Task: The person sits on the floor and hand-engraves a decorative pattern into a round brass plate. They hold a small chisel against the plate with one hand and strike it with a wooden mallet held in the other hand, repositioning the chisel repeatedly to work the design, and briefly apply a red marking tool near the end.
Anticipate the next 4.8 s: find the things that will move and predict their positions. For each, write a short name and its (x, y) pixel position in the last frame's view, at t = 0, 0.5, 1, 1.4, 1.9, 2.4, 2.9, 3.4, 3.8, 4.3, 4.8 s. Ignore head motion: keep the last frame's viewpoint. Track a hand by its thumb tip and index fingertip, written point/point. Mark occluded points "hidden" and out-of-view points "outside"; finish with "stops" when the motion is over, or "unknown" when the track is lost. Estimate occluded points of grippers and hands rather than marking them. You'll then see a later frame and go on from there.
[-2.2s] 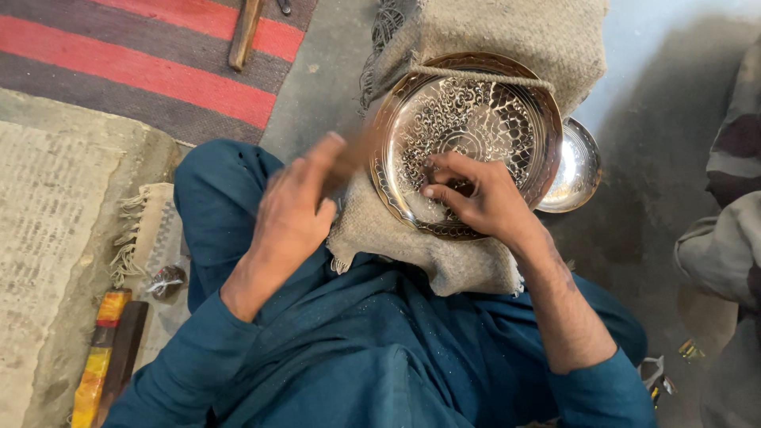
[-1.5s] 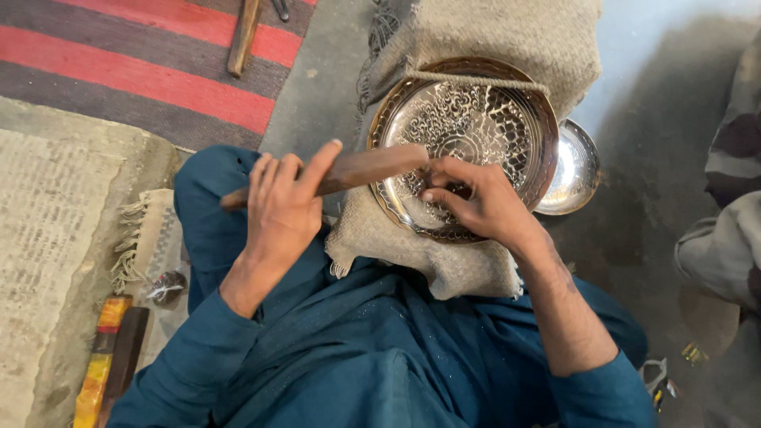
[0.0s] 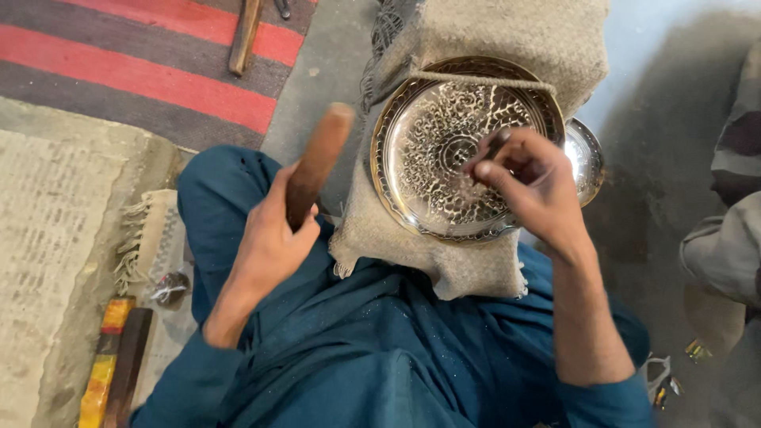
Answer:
wooden mallet stick: (312, 172) (329, 188) (366, 179) (359, 196) (360, 173) (362, 190) (361, 180) (356, 176) (352, 189) (364, 175) (369, 158)
small metal chisel: (492, 149) (455, 167) (455, 168) (458, 168) (455, 167) (462, 167) stops
left hand: (311, 215)/(304, 165) (334, 248)/(319, 192) (349, 224)/(345, 164) (339, 212)/(363, 160) (348, 211)/(345, 152) (337, 207)/(362, 159) (345, 205)/(351, 148) (340, 216)/(343, 154) (334, 204)/(358, 157) (349, 221)/(347, 163) (360, 208)/(349, 145)
right hand: (478, 167)/(479, 146) (461, 191)/(449, 157) (459, 195)/(452, 163) (456, 194)/(451, 165) (457, 191)/(450, 160) (459, 192)/(454, 163) (462, 193)/(454, 164) (461, 194)/(454, 161) (462, 197)/(453, 168) (462, 198)/(456, 166) (462, 199)/(459, 164)

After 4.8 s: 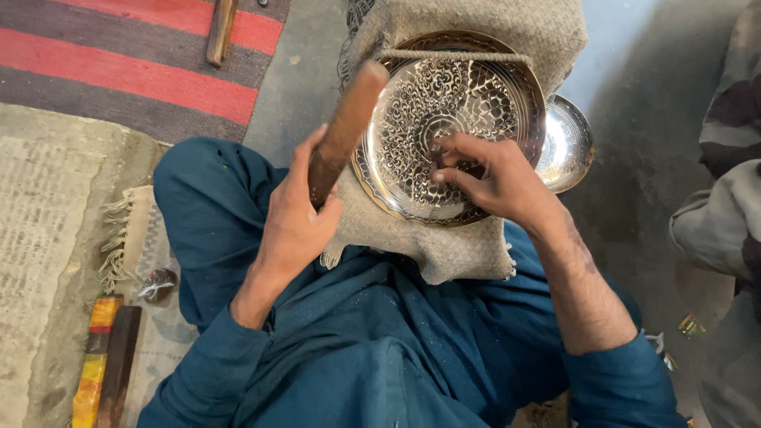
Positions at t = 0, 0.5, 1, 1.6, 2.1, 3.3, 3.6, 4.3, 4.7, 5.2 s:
wooden mallet stick: (340, 140) (341, 157) (342, 166) (336, 171) (333, 141) (347, 144) (352, 153) (340, 152) stops
left hand: (334, 192)/(318, 126) (327, 195)/(329, 130) (318, 183)/(342, 134) (312, 187)/(338, 133) (325, 190)/(312, 123) (321, 193)/(328, 128) (324, 199)/(338, 135) (318, 172)/(347, 116) (320, 177)/(345, 117) (317, 174)/(353, 122)

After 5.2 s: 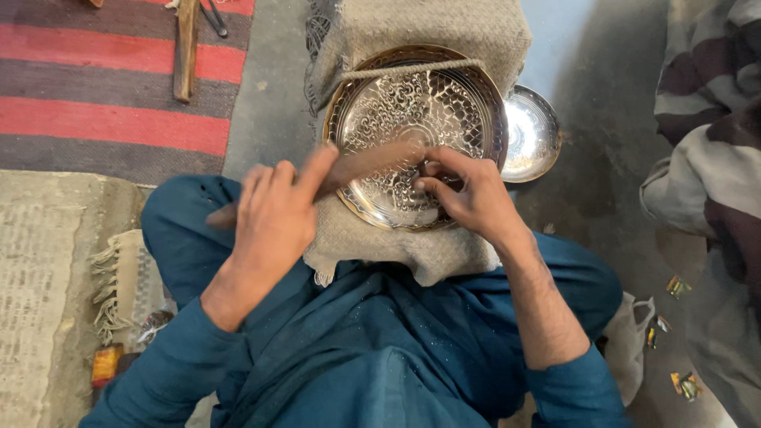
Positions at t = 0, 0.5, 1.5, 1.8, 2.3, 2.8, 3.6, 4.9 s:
wooden mallet stick: (321, 181) (320, 174) (341, 142) (320, 149) (346, 120) (343, 141) (344, 130) (318, 138)
small metal chisel: (423, 165) (423, 163) (436, 159) (434, 169) (476, 163) (436, 165) stops
left hand: (300, 198)/(328, 146) (302, 197)/(323, 139) (311, 188)/(326, 120) (304, 156)/(353, 111) (311, 162)/(333, 94) (305, 177)/(334, 120) (314, 159)/(349, 97) (308, 142)/(356, 103)
right hand: (422, 182)/(420, 152) (423, 183)/(422, 152) (431, 182)/(437, 153) (430, 182)/(436, 154) (461, 172)/(469, 153) (426, 182)/(436, 157) (424, 181)/(438, 156) (424, 179)/(440, 151)

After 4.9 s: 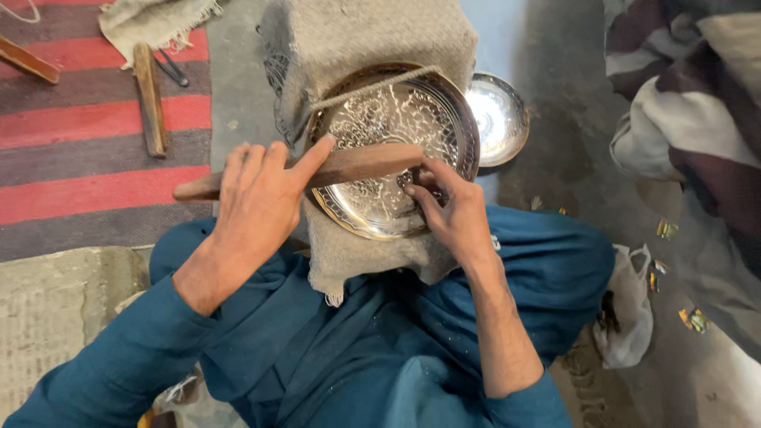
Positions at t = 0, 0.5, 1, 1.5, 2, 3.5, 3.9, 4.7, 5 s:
wooden mallet stick: (302, 172) (301, 164) (321, 145) (336, 117) (328, 142) (308, 134) (308, 138) (305, 135) (327, 137)
small metal chisel: (416, 174) (420, 171) (433, 174) (430, 172) (428, 174) (424, 174) (424, 177) (422, 179) (430, 177)
left hand: (292, 178)/(331, 133) (291, 182)/(317, 131) (302, 169)/(338, 113) (316, 140)/(365, 83) (306, 166)/(342, 112) (305, 138)/(353, 103) (310, 144)/(353, 100) (305, 136)/(354, 105) (303, 161)/(334, 108)
right hand: (408, 187)/(417, 158) (411, 184)/(422, 158) (419, 183)/(433, 165) (414, 182)/(430, 164) (414, 186)/(425, 165) (410, 178)/(429, 155) (410, 180)/(428, 155) (409, 182)/(425, 155) (412, 184)/(429, 163)

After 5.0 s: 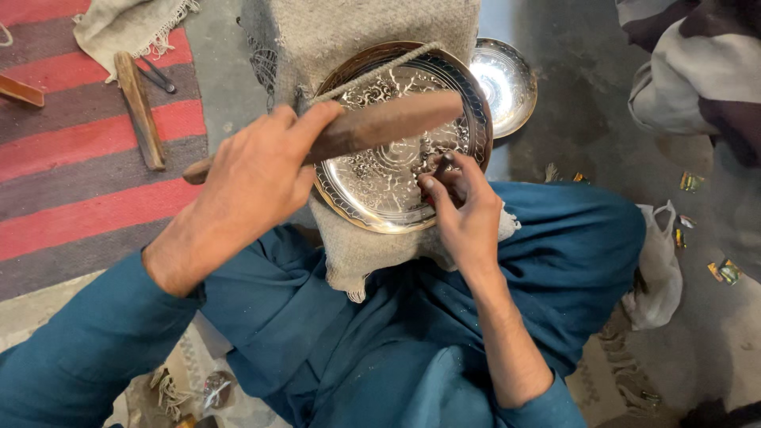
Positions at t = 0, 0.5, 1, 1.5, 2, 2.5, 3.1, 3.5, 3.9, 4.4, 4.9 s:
wooden mallet stick: (328, 138) (319, 119) (332, 135) (326, 136) (295, 122) (351, 118) (313, 124) (315, 126) (308, 122) (300, 135) (236, 214)
small metal chisel: (442, 165) (441, 166) (440, 168) (437, 167) (438, 167) (438, 164) (435, 166) (436, 166) (435, 166) (456, 170) (465, 150)
left hand: (306, 167)/(332, 106) (315, 124)/(372, 80) (309, 162)/(337, 105) (306, 159)/(351, 101) (311, 124)/(346, 101) (323, 151)/(362, 82) (316, 125)/(360, 90) (316, 129)/(362, 92) (314, 121)/(359, 82) (284, 147)/(326, 101) (275, 246)/(255, 227)
right hand: (424, 175)/(439, 150) (421, 170)/(436, 155) (422, 175)/(433, 155) (418, 174)/(435, 155) (418, 173)/(435, 155) (416, 172)/(436, 152) (420, 174)/(435, 156) (420, 172)/(434, 155) (420, 173)/(434, 150) (438, 170)/(450, 152) (451, 161)/(460, 139)

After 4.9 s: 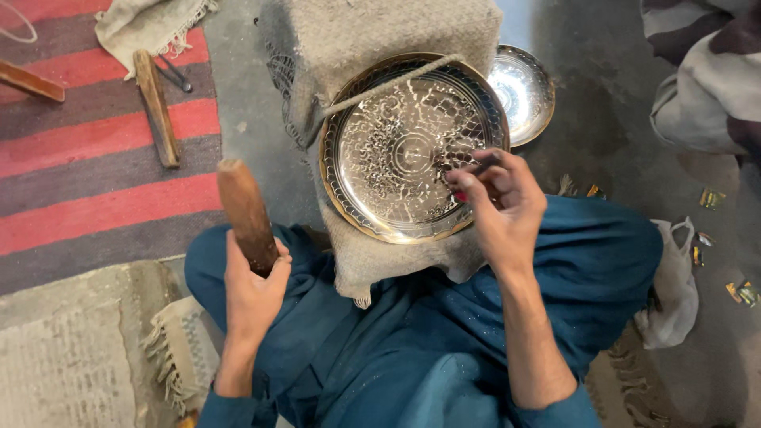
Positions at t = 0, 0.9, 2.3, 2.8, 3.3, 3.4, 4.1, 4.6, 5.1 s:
wooden mallet stick: (249, 220) (328, 173) (313, 155) (348, 133) (313, 147) (349, 128) (354, 128) (349, 155) (379, 112)
small metal chisel: (482, 165) (441, 166) (439, 168) (439, 164) (439, 169) (439, 165) (443, 162) (458, 156) (459, 156)
left hand: (285, 252)/(266, 233) (306, 210)/(317, 147) (309, 164)/(353, 111) (314, 164)/(349, 107) (306, 152)/(352, 102) (308, 158)/(352, 101) (327, 158)/(364, 89) (327, 187)/(349, 125) (342, 160)/(378, 75)
right hand: (466, 176)/(477, 154) (429, 176)/(440, 151) (425, 179)/(437, 155) (426, 179)/(438, 153) (430, 181)/(439, 151) (431, 181)/(440, 153) (433, 177)/(441, 153) (445, 169)/(459, 148) (442, 169)/(461, 150)

